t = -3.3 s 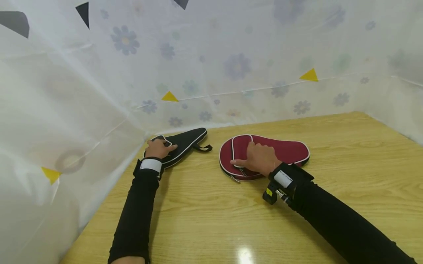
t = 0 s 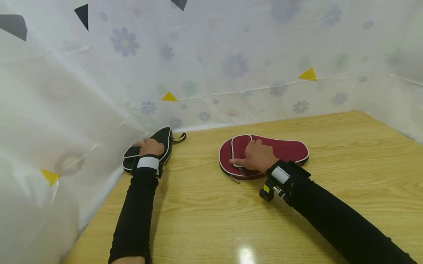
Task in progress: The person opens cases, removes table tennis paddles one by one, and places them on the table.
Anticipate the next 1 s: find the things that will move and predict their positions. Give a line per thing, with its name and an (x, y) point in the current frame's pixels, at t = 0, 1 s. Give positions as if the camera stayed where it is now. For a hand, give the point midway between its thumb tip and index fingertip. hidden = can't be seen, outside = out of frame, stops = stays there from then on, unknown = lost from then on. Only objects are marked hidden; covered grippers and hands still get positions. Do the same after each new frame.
left hand: (155, 141) (237, 180)

